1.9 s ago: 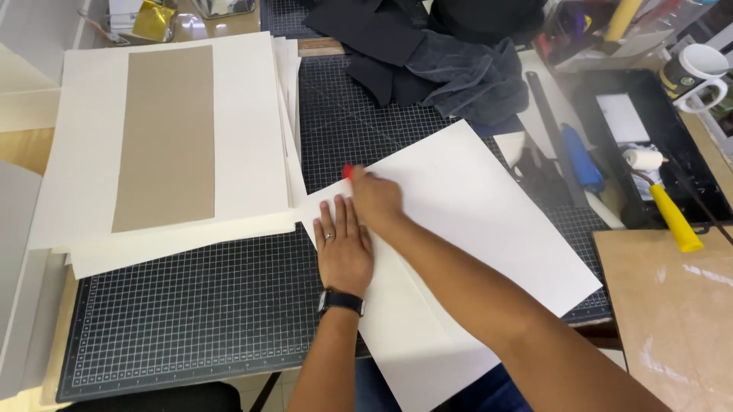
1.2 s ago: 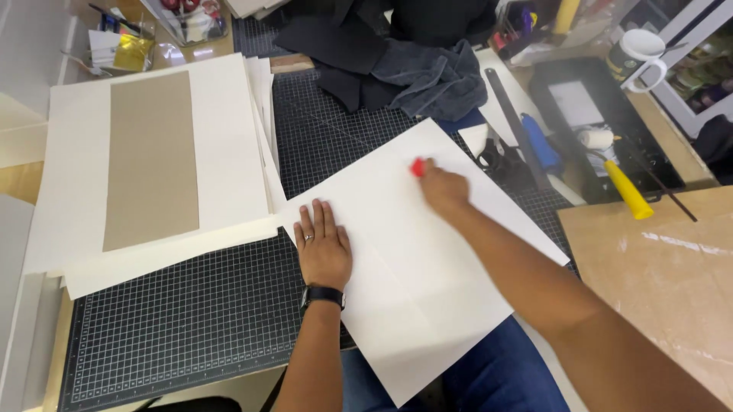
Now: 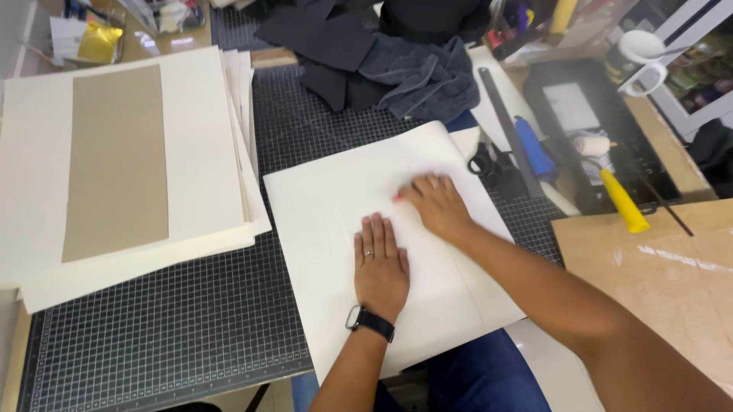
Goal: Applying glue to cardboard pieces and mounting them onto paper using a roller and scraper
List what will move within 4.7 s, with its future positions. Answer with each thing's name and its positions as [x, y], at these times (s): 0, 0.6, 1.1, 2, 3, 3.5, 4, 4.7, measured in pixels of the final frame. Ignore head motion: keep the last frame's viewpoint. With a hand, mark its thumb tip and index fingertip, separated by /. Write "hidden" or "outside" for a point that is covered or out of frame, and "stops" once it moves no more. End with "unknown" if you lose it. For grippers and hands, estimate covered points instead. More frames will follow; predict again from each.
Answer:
red plastic scraper: [410, 195] [400, 191] [388, 191] [370, 198] [345, 186] [373, 141] [390, 146] [439, 278]
right hand: [412, 199]/[404, 196] [404, 195]/[395, 192] [392, 198]/[382, 192] [377, 215]/[366, 198] [351, 190]/[341, 185] [377, 152]/[372, 139] [404, 150]/[385, 142] [449, 281]/[432, 276]

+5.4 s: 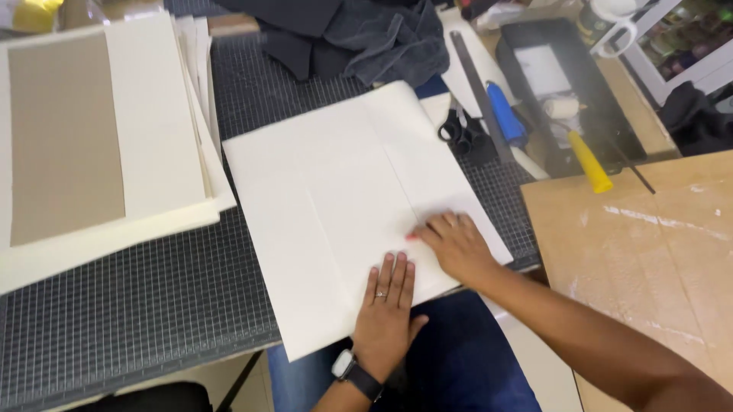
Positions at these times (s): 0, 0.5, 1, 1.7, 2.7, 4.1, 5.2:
red plastic scraper: [421, 233] [399, 217] [388, 241] [354, 244] [410, 199] [365, 171] [329, 262]
left hand: [427, 317]/[412, 263] [427, 328]/[413, 273] [418, 336]/[409, 286] [416, 337]/[410, 291] [403, 311]/[401, 277] [362, 281]/[358, 248] [297, 257]/[298, 230]
right hand: [430, 238]/[413, 233] [411, 220]/[392, 215] [402, 252]/[382, 241] [366, 246]/[348, 244] [409, 208]/[412, 205] [364, 175]/[364, 171] [336, 267]/[318, 263]

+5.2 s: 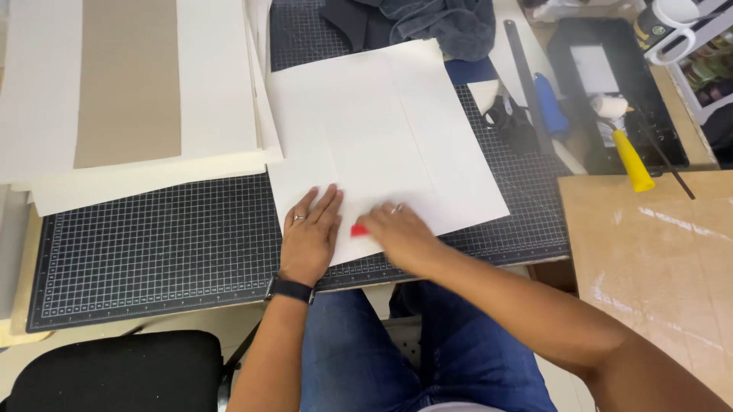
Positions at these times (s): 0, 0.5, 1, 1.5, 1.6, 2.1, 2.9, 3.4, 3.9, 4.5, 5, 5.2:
red plastic scraper: [369, 228] [391, 240] [390, 207] [387, 224] [385, 240] [360, 212] [380, 243] [486, 198] [448, 202] [461, 224] [439, 229] [409, 238]
left hand: [338, 219]/[342, 193] [334, 216]/[337, 190] [334, 217]/[337, 190] [335, 214]/[331, 188] [336, 214]/[331, 188] [333, 213]/[326, 187] [331, 215]/[325, 188] [338, 213]/[329, 186] [408, 203]/[395, 174] [411, 205]/[400, 176] [364, 212]/[355, 182] [363, 211]/[354, 181]
right hand: [376, 233]/[357, 228] [396, 239]/[387, 240] [395, 211]/[387, 209] [392, 231]/[380, 228] [389, 244]/[380, 240] [362, 213]/[356, 211] [382, 245]/[376, 240] [487, 206]/[489, 197] [440, 193]/[453, 198] [453, 216]/[466, 215] [442, 230]/[438, 226] [412, 241]/[408, 236]

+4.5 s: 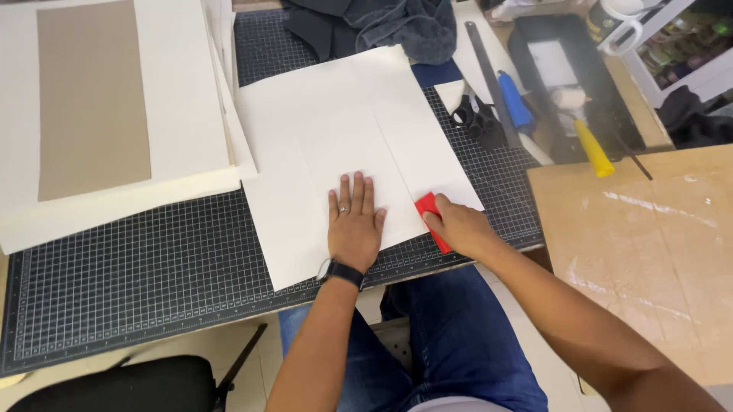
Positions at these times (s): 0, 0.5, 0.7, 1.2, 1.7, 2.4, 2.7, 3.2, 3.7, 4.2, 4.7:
red plastic scraper: [434, 222] [414, 229] [385, 241] [354, 234] [450, 213] [482, 191] [410, 247] [384, 233] [384, 244] [341, 190] [399, 248]
white paper sheet with mounted cardboard: [350, 160] [350, 160] [350, 160] [350, 160] [352, 159] [373, 167] stops
left hand: [384, 209]/[370, 181] [338, 220]/[327, 191] [336, 219]/[326, 191] [315, 232]/[302, 204] [283, 240]/[258, 224] [372, 294]/[358, 261] [361, 259]/[348, 229] [359, 250]/[340, 220] stops
right hand: [425, 215]/[438, 213] [417, 230]/[413, 226] [388, 244]/[384, 240] [357, 239]/[353, 235] [440, 204]/[448, 200] [473, 188]/[476, 179] [400, 244]/[407, 235] [384, 239]/[390, 227] [382, 250]/[392, 237] [345, 214]/[349, 191] [402, 257]/[407, 249]

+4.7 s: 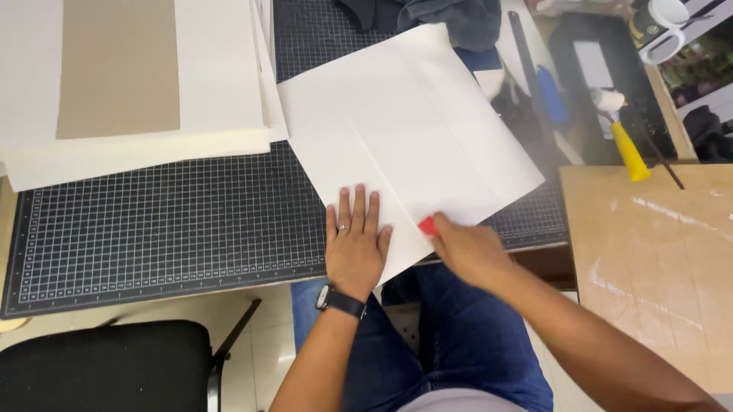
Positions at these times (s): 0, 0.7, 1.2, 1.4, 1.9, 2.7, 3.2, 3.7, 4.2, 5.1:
red plastic scraper: [432, 229] [367, 143] [429, 232] [425, 227] [428, 240] [456, 144] [464, 164] [502, 175] [498, 182] [437, 207]
left hand: [390, 227]/[374, 193] [383, 208]/[362, 178] [378, 207]/[362, 178] [378, 207]/[359, 178] [378, 207]/[359, 179] [381, 208]/[362, 180] [381, 209]/[363, 179] [383, 215]/[366, 185] [471, 327]/[475, 298] [431, 279]/[434, 237]
right hand: [435, 238]/[439, 231] [368, 146]/[367, 143] [434, 235]/[431, 232] [435, 225]/[426, 229] [431, 244]/[425, 238] [460, 159]/[465, 137] [471, 180]/[474, 157] [504, 183]/[511, 166] [489, 196]/[501, 167] [458, 212]/[431, 207]

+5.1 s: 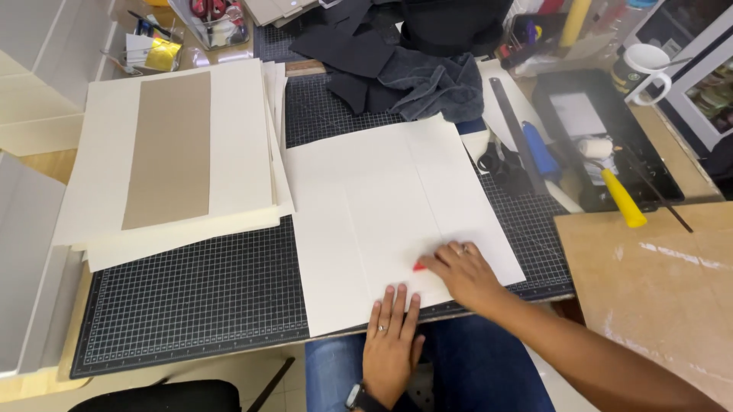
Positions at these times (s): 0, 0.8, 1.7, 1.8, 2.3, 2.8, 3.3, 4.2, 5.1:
red plastic scraper: [428, 263] [380, 160] [339, 137] [334, 128] [480, 150] [523, 180] stops
white paper sheet with mounted cardboard: [395, 223] [395, 223] [395, 223] [395, 223] [395, 223] [399, 221] [417, 281] outside [180, 145]
left hand: [424, 335]/[418, 294] [418, 316]/[412, 280] [411, 295]/[413, 285] [412, 300]/[412, 287] [437, 330]/[420, 267] [441, 335]/[420, 264] [421, 383]/[418, 345] [3, 160]/outside [155, 225]/[159, 186]
right hand: [447, 267]/[420, 263] [398, 159]/[376, 156] [352, 141]/[333, 131] [348, 132]/[329, 121] [479, 157]/[488, 135] [477, 194]/[481, 167] [513, 245]/[512, 224] [504, 243]/[509, 226] [498, 252]/[502, 235]

